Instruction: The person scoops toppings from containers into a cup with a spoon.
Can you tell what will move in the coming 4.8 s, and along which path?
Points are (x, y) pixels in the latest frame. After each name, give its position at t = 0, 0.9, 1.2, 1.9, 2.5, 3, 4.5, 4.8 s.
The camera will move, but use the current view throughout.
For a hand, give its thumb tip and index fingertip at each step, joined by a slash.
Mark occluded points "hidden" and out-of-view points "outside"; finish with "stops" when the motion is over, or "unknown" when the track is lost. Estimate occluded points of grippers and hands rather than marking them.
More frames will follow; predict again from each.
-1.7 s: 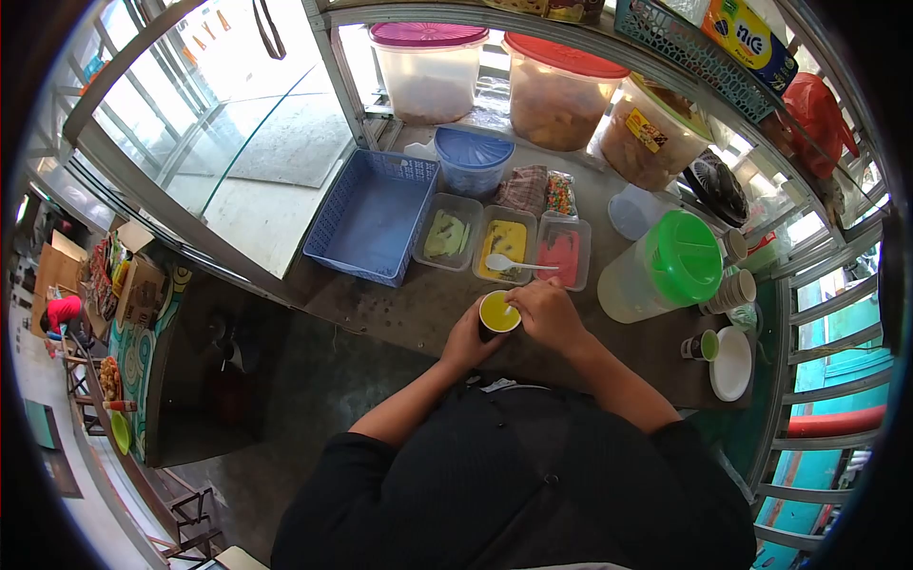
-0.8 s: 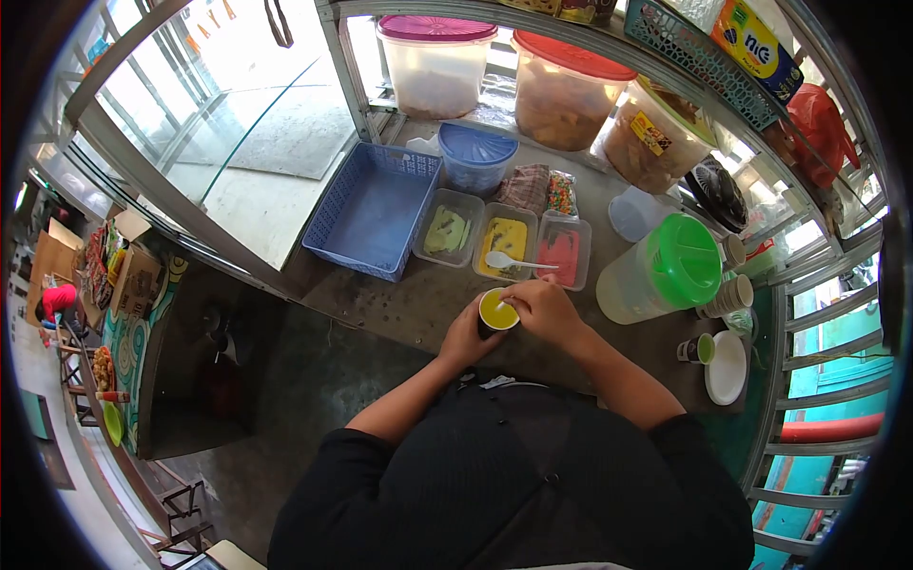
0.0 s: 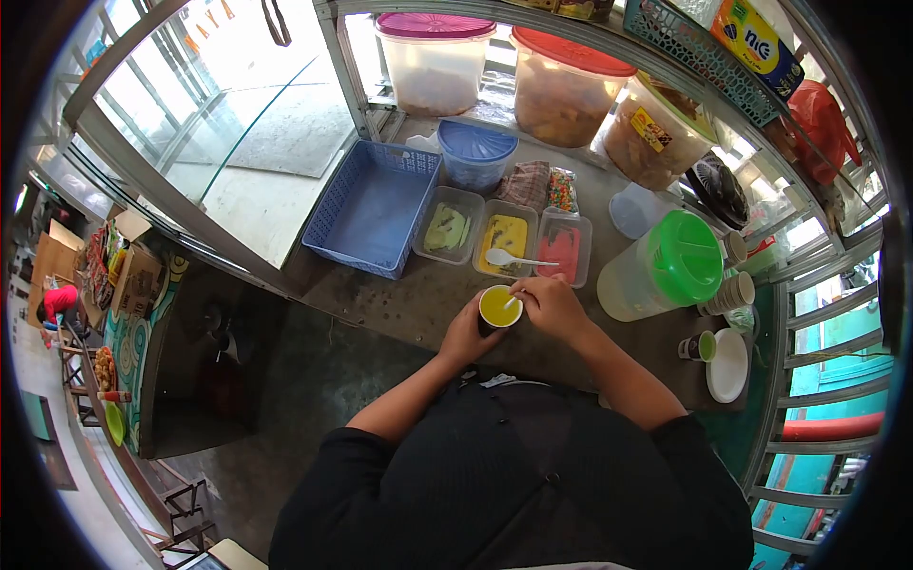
paper cup of yellow liquid: (499, 309) (500, 309) (499, 309) (496, 316) (500, 308) (500, 308) (695, 386) (695, 380)
small white plastic spoon: (511, 301) (511, 300) (511, 299) (485, 301) (524, 295) (516, 299) (728, 387) (741, 382)
left hand: (505, 330)/(487, 289) (506, 329)/(487, 290) (507, 329)/(489, 289) (505, 330)/(488, 294) (504, 329)/(486, 290) (511, 329)/(492, 286) (698, 403)/(700, 370) (699, 397)/(699, 362)
right hand: (518, 296)/(514, 293) (520, 292)/(516, 291) (516, 292)/(514, 289) (498, 302)/(490, 299) (530, 286)/(528, 285) (537, 302)/(531, 295) (737, 392)/(736, 390) (754, 386)/(754, 382)

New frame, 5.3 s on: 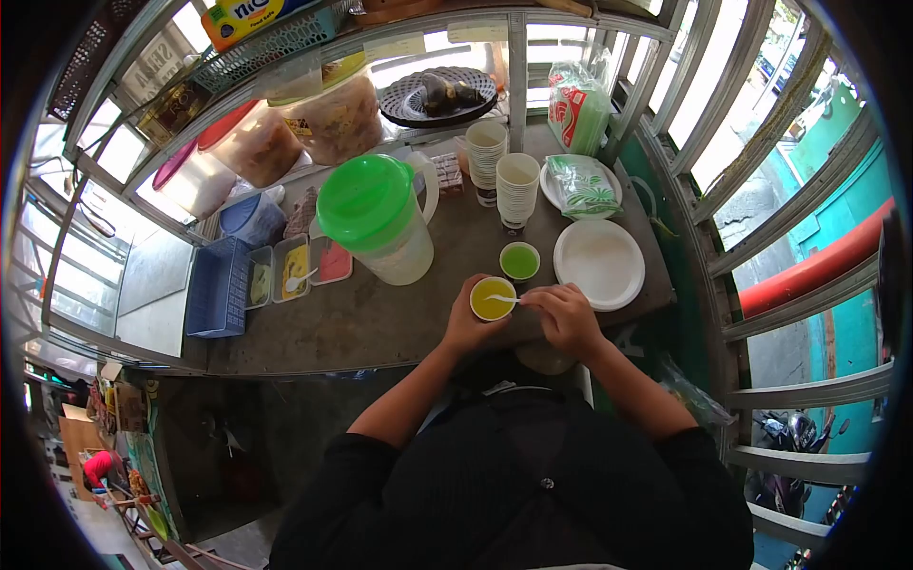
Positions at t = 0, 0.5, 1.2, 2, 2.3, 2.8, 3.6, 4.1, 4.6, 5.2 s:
paper cup of yellow liquid: (492, 299) (483, 279) (470, 245) (482, 266) (480, 273) (482, 275) (463, 270) (464, 272) (466, 272) (418, 293)
small white plastic spoon: (506, 299) (493, 257) (479, 228) (491, 250) (506, 252) (496, 259) (459, 269) (461, 267) (467, 266) (404, 284)
left hand: (508, 317)/(487, 278) (499, 307)/(485, 252) (489, 277)/(470, 216) (504, 301)/(483, 234) (501, 306)/(480, 242) (502, 306)/(481, 245) (486, 300)/(465, 238) (487, 301)/(465, 240) (489, 302)/(467, 239) (440, 318)/(413, 263)
right hand: (538, 309)/(527, 302) (500, 244)/(493, 243) (495, 206)/(487, 206) (519, 233)/(500, 236) (512, 231)/(504, 234) (507, 246)/(499, 242) (475, 255)/(462, 253) (478, 252)/(463, 251) (477, 253)/(468, 252) (421, 276)/(407, 275)

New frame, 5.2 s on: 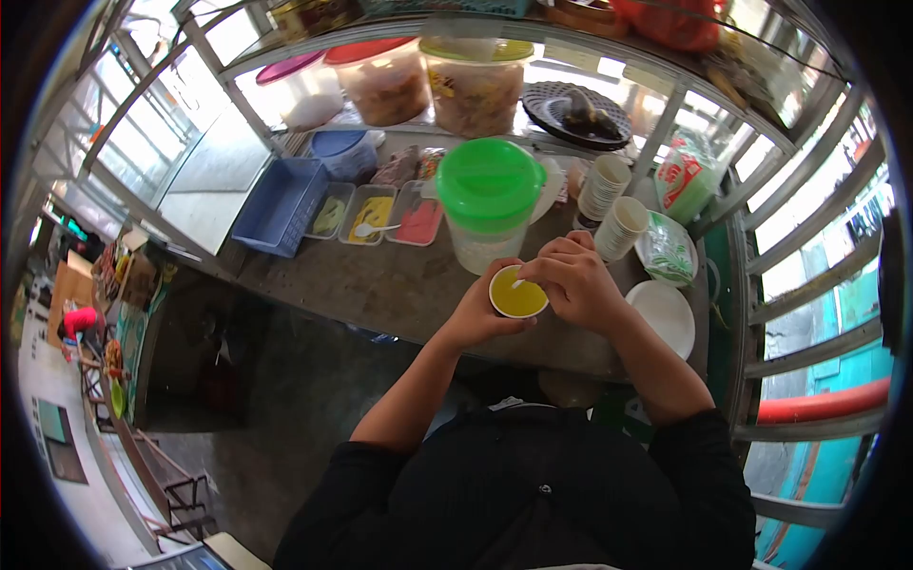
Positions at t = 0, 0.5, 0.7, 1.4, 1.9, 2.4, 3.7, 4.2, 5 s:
paper cup of yellow liquid: (518, 294) (435, 289) (373, 288) (301, 261) (321, 255) (325, 256) stops
small white plastic spoon: (519, 282) (401, 249) (327, 243) (277, 230) (296, 235) (296, 244) (288, 249) stops
white plastic spoon: (375, 229) (375, 229) (375, 229) (371, 228) (366, 220) (379, 219) (321, 226) (322, 226) (314, 223)
left hand: (531, 325)/(521, 263) (454, 311)/(434, 263) (389, 307)/(373, 265) (309, 277)/(302, 245) (325, 269)/(323, 240) (328, 271)/(328, 241) stops
right hand: (537, 281)/(526, 275) (442, 269)/(430, 239) (386, 247)/(384, 224) (385, 230)/(391, 227) (380, 224)/(386, 223) (395, 224)/(402, 222) (346, 222)/(350, 219) stops

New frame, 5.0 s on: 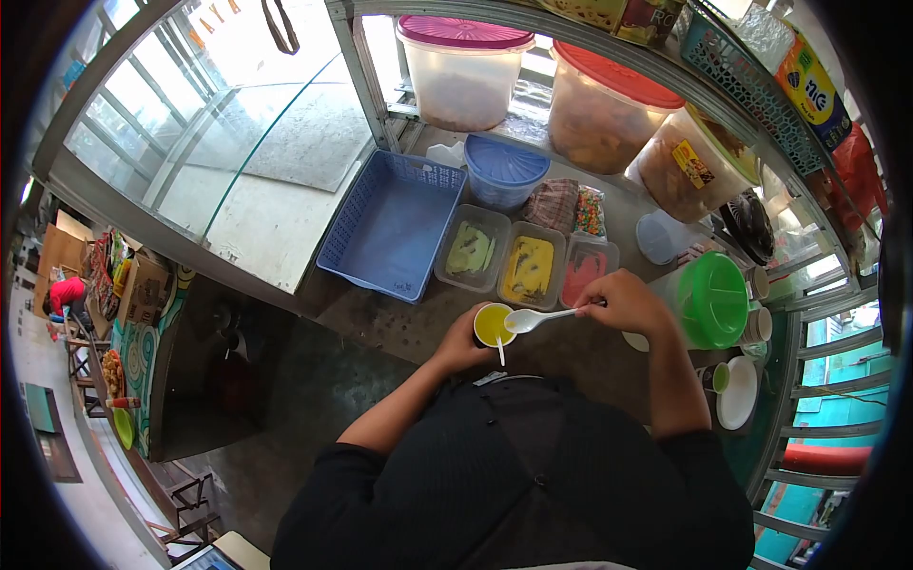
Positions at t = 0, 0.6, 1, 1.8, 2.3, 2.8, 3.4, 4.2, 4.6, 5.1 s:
paper cup of yellow liquid: (494, 326) (494, 326) (495, 326) (495, 326) (494, 323) (495, 326) (494, 326) (511, 340) (555, 363) (565, 366)
small white plastic spoon: (501, 351) (501, 351) (501, 351) (501, 351) (501, 355) (502, 323) (500, 331) (518, 339) (567, 370) (587, 378)
white plastic spoon: (544, 316) (541, 316) (537, 296) (533, 280) stops
left hand: (498, 350)/(495, 306) (498, 351)/(495, 305) (496, 351)/(494, 305) (496, 350)/(494, 305) (497, 350)/(494, 305) (499, 350)/(496, 306) (499, 350)/(494, 306) (526, 362)/(505, 316) (570, 380)/(547, 338) (587, 370)/(550, 351)
right hand: (582, 314)/(582, 307) (578, 313)/(576, 305) (575, 295)/(575, 292) (534, 358)/(520, 334) (511, 367)/(507, 360) (510, 321)/(507, 316) (505, 323)/(504, 317) (522, 327)/(519, 322) (568, 351)/(562, 346) (588, 358)/(580, 354)

